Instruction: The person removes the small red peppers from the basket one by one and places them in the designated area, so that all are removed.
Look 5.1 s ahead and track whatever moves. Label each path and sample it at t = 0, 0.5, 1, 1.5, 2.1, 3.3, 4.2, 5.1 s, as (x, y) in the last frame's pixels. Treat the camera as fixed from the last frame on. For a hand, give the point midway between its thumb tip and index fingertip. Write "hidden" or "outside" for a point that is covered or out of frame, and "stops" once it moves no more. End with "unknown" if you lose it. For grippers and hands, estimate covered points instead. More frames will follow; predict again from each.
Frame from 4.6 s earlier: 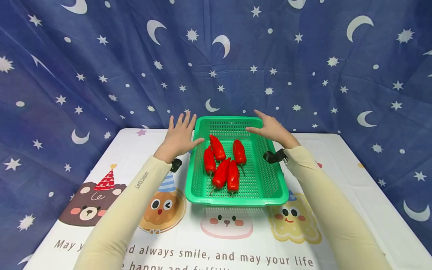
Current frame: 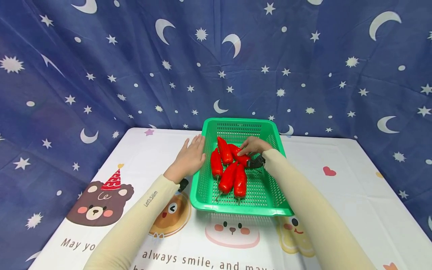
small red pepper: (239, 154) (238, 154) (237, 152) (236, 144) (238, 134) (269, 123) (296, 135) (297, 146)
right hand: (238, 153) (237, 155) (238, 153) (237, 142) (239, 133) (270, 122) (298, 133) (298, 144)

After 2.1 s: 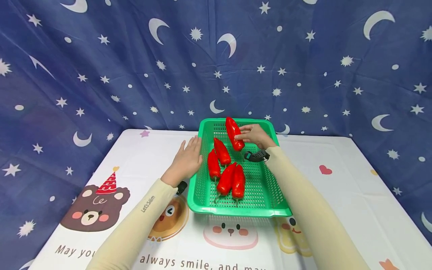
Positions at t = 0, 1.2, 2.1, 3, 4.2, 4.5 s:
small red pepper: (234, 134) (265, 123) (293, 135) (294, 146) (292, 155) (293, 156)
right hand: (236, 133) (267, 122) (294, 133) (295, 144) (294, 154) (295, 155)

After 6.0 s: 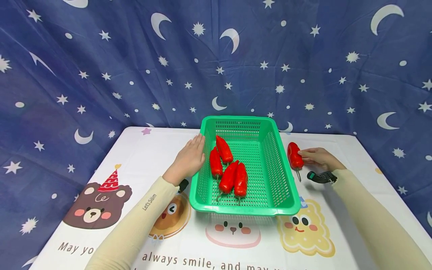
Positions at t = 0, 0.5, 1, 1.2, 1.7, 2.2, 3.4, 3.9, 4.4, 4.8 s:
right hand: (299, 154) (303, 154) (309, 149) (309, 147) (295, 143) (264, 147) (235, 167) (227, 177) (229, 178) (231, 178)

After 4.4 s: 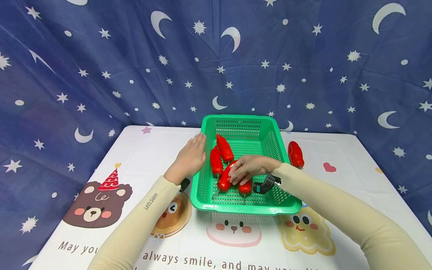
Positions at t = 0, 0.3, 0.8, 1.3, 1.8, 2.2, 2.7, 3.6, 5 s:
small red pepper: (227, 177) (227, 175) (228, 174) (228, 172) (228, 171) (227, 172) (226, 173) (226, 176) (227, 167)
small red pepper: (245, 185) (250, 183) (254, 181) (255, 176) (265, 174) stops
right hand: (230, 177) (232, 177) (234, 175) (234, 170) (234, 164) (232, 163) (228, 164) (224, 170) (226, 162)

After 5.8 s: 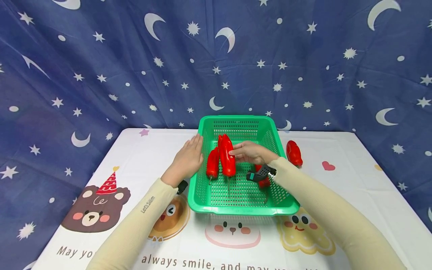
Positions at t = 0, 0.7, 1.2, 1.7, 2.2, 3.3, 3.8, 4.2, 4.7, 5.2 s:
small red pepper: (227, 157) (235, 145) (249, 138) (265, 131) (282, 129) (310, 142) (312, 146) (311, 149) (309, 152) (309, 152)
right hand: (228, 152) (236, 140) (250, 133) (265, 126) (283, 124) (307, 138) (311, 143) unknown

